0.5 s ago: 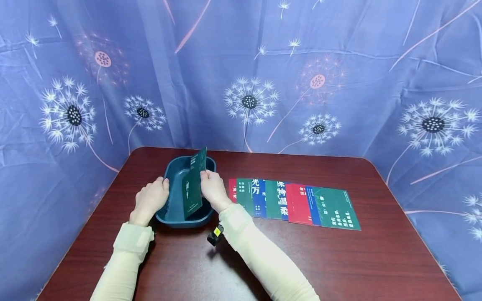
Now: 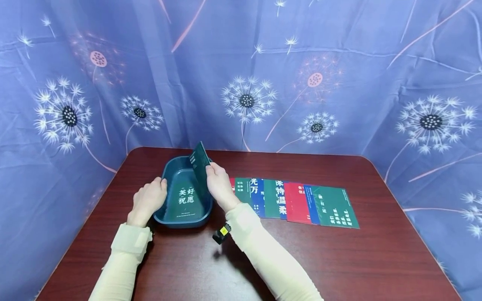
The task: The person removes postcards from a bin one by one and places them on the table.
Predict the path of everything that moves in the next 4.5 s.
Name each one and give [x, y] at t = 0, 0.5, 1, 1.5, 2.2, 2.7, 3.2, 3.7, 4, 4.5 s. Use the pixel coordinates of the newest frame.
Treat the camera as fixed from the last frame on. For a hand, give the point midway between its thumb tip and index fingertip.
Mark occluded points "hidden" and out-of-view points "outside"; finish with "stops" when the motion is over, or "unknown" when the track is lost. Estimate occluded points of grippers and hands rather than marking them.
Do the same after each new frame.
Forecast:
green postcard with small white text: [201, 170] [213, 176] [251, 167] [285, 164] [325, 173] [341, 184] [346, 195] [349, 202] [348, 204] [346, 208]
right hand: [207, 166] [226, 165] [266, 161] [299, 161] [338, 170] [357, 180] [361, 191] [363, 200] [363, 201] [368, 200]

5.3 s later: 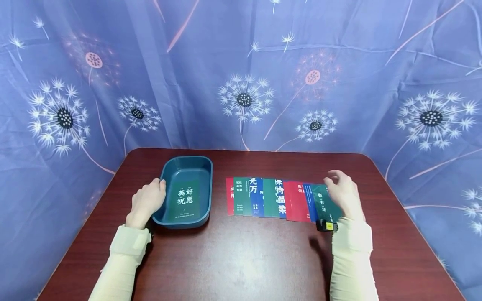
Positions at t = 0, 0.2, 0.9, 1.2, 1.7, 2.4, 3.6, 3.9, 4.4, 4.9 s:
green postcard with four large white characters: [185, 200] [185, 200] [185, 200] [185, 200] [185, 200] [185, 200] [180, 202] [177, 199] [175, 196] [178, 188]
right hand: [330, 175] [316, 173] [266, 172] [234, 174] [209, 180] [190, 181] [196, 179] [195, 181] [185, 188] [185, 183]

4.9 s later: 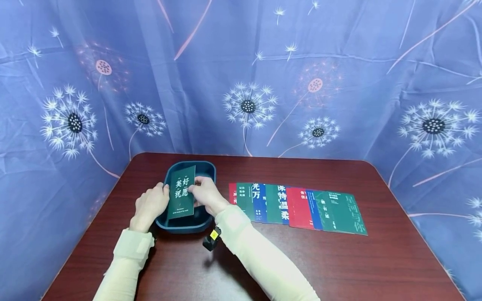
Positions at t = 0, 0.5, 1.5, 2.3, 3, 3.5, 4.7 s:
green postcard with four large white characters: [182, 191] [193, 185] [216, 176] [254, 173] [299, 175] [328, 183] [358, 210]
right hand: [188, 187] [201, 181] [226, 172] [265, 169] [310, 171] [340, 179] [370, 205]

